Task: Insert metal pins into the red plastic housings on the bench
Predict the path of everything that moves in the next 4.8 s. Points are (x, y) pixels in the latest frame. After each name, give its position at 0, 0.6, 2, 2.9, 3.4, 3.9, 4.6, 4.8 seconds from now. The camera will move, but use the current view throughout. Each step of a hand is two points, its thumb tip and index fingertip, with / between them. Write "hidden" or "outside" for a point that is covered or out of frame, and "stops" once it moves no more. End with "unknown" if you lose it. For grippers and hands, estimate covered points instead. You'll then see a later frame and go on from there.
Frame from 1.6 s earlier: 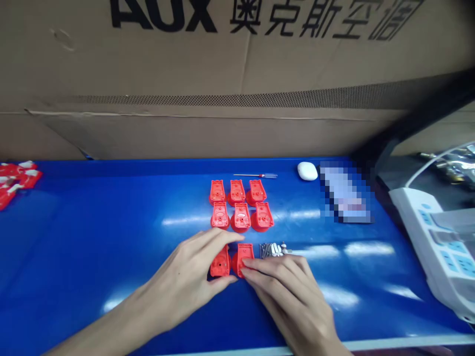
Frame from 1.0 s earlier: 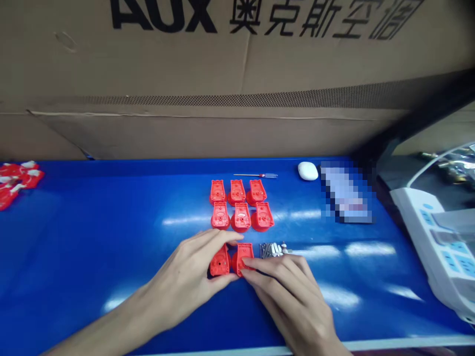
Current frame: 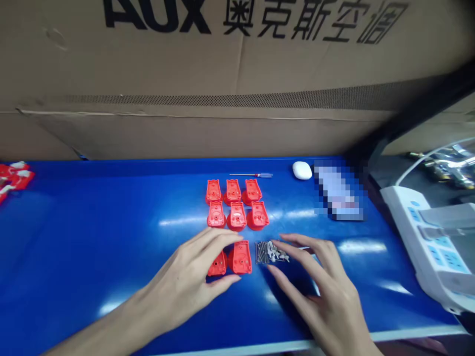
thin metal pin: hidden hidden hidden hidden (269, 261) (240, 276) (254, 292) (259, 277)
left hand: (235, 274)/(244, 243) (236, 275)/(246, 244) (235, 277)/(246, 244) (235, 277)/(246, 244) (247, 291)/(250, 247) (243, 285)/(243, 294) (242, 293)/(257, 295) (234, 267)/(244, 258)
right hand: (279, 268)/(276, 244) (260, 262)/(260, 239) (268, 265)/(260, 240) (271, 261)/(266, 243) (278, 272)/(273, 245) (253, 291)/(242, 266) (265, 292)/(264, 297) (270, 281)/(270, 281)

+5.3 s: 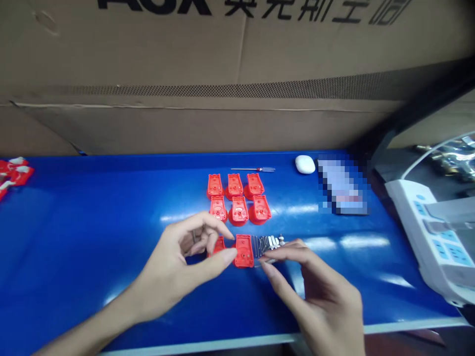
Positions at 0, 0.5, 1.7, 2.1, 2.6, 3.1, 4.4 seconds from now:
red plastic housing: (243, 250) (243, 250) (244, 257) (243, 259) (241, 260) (238, 261) (235, 263)
thin metal pin: (262, 260) (267, 255) (261, 265) (256, 265) (253, 264) stops
left hand: (235, 251)/(230, 243) (238, 267)/(243, 232) (240, 270)/(243, 244) (238, 267)/(242, 246) (238, 267)/(239, 251) (238, 265)/(239, 255) (241, 267)/(239, 258)
right hand: (270, 269)/(268, 262) (272, 267)/(260, 249) (269, 270)/(267, 267) (274, 283)/(261, 273) (273, 286)/(259, 275) (271, 287)/(258, 275) (261, 268)/(261, 288)

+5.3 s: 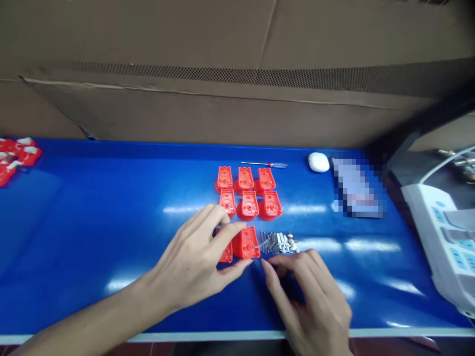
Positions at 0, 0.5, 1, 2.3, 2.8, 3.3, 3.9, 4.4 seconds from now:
red plastic housing: (247, 243) (248, 246) (258, 259) (257, 242) (257, 245) (257, 246) (253, 250) (252, 256)
thin metal pin: (260, 245) (258, 251) (264, 266) (268, 251) (269, 250) (269, 250) (265, 254) (264, 255)
left hand: (243, 251)/(246, 229) (244, 255)/(247, 235) (250, 266)/(254, 246) unknown
right hand: (270, 269)/(270, 267) (266, 263)/(259, 246) (284, 286)/(272, 273) (264, 254)/(269, 234) (259, 257)/(261, 229) (258, 255)/(259, 228) (257, 266)/(258, 232) (254, 267)/(257, 234)

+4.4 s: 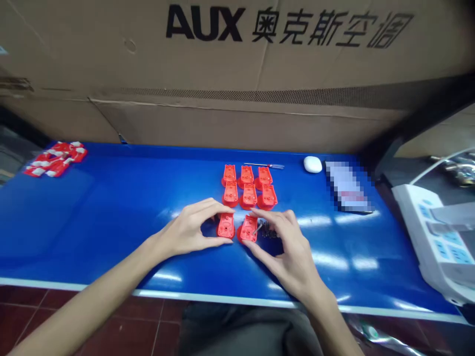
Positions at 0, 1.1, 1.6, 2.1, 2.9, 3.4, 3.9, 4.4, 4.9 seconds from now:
red plastic housing: (226, 226) (225, 227) (225, 227) (226, 230) (223, 229) (221, 231) (221, 231) (222, 236) (224, 238)
left hand: (230, 242)/(235, 215) (231, 244)/(237, 217) (229, 243)/(236, 217) (230, 246)/(236, 219) (228, 245)/(234, 219) (225, 247)/(233, 221) (225, 246)/(232, 221) (227, 252)/(236, 227) (228, 256)/(238, 229)

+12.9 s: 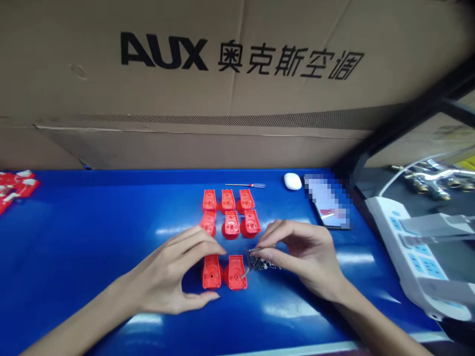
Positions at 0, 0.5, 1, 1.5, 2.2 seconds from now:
left hand: (214, 289)/(224, 257) (201, 234)/(210, 222) (207, 241)/(212, 229) (208, 236)/(211, 222) (207, 239)/(211, 226)

